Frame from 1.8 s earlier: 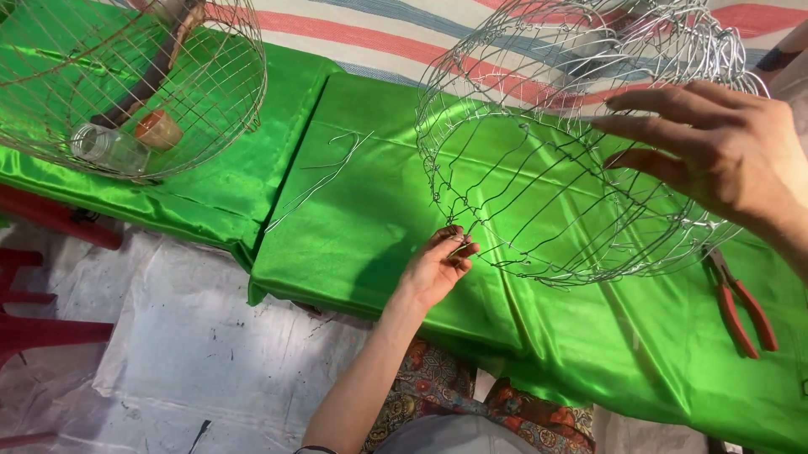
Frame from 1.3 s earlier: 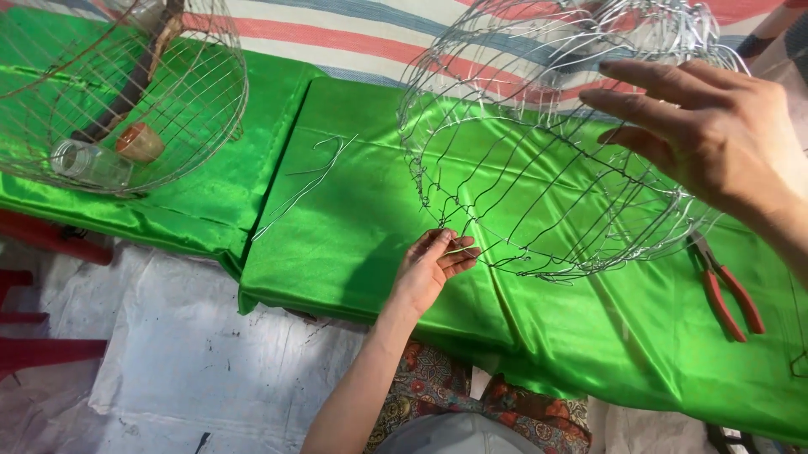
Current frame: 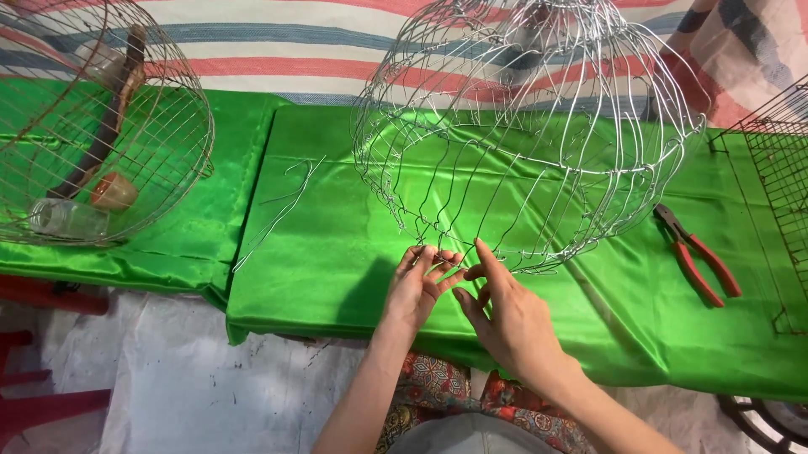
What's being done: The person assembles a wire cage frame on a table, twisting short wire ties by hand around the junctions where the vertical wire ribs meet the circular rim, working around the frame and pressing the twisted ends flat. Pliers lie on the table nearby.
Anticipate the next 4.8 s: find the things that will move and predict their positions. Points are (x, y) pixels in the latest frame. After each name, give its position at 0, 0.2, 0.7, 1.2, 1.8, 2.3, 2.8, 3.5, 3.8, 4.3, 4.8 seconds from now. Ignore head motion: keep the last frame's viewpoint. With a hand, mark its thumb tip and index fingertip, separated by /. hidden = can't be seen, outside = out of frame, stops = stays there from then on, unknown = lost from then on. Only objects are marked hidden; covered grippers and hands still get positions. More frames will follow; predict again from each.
right hand: (464, 299)/(483, 239) (457, 306)/(478, 240) (451, 314)/(471, 245) (457, 317)/(479, 247) (489, 283)/(492, 242) (507, 268)/(508, 263) (500, 265)/(505, 266) (501, 262)/(507, 262) (505, 261)/(511, 256) (498, 262)/(507, 257) (495, 263)/(505, 255)

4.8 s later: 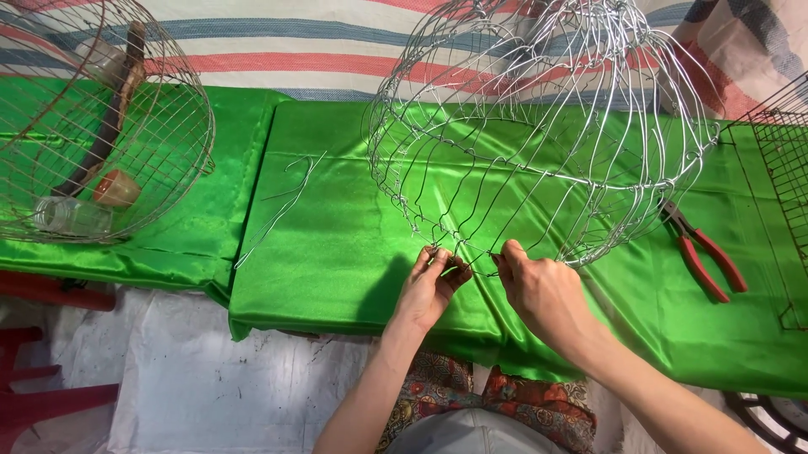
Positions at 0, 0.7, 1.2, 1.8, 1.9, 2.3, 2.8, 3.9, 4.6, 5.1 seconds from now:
silver dome-shaped wire cage frame: (543, 125) (527, 131) (538, 128) (528, 130) (528, 130) (531, 128) (524, 129) (517, 122) stops
left hand: (438, 251)/(438, 255) (436, 253)/(437, 255) (437, 254)/(438, 257) (434, 251)/(435, 251) (433, 249)/(435, 250) (438, 246)/(470, 256) (439, 246)/(469, 256) (429, 247)/(452, 250) (427, 247)/(445, 254) (425, 238)/(445, 246)
right hand: (499, 263)/(509, 255) (587, 220)/(604, 176) (585, 204)/(586, 194) (570, 183)/(575, 189) (567, 175)/(576, 187) (572, 168)/(579, 178) (563, 165)/(569, 176) (543, 179)/(554, 184) (560, 184)/(568, 170) (542, 279)/(546, 264)

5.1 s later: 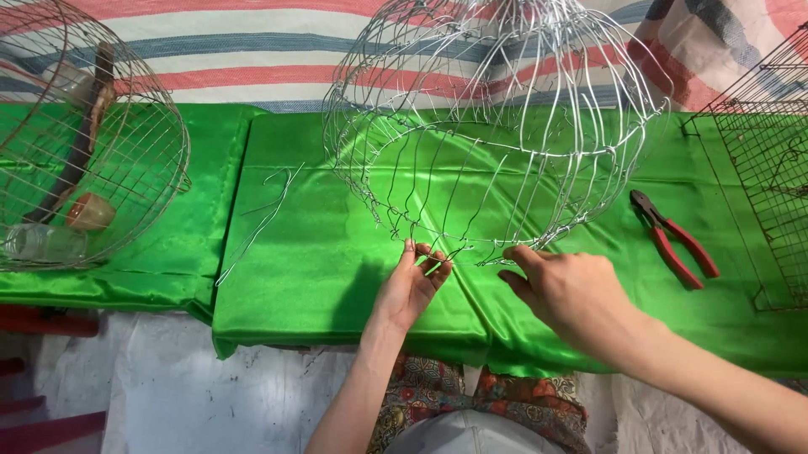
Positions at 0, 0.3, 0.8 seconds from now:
right hand: (518, 278)/(520, 263) (495, 280)/(499, 260) (485, 273)/(493, 262)

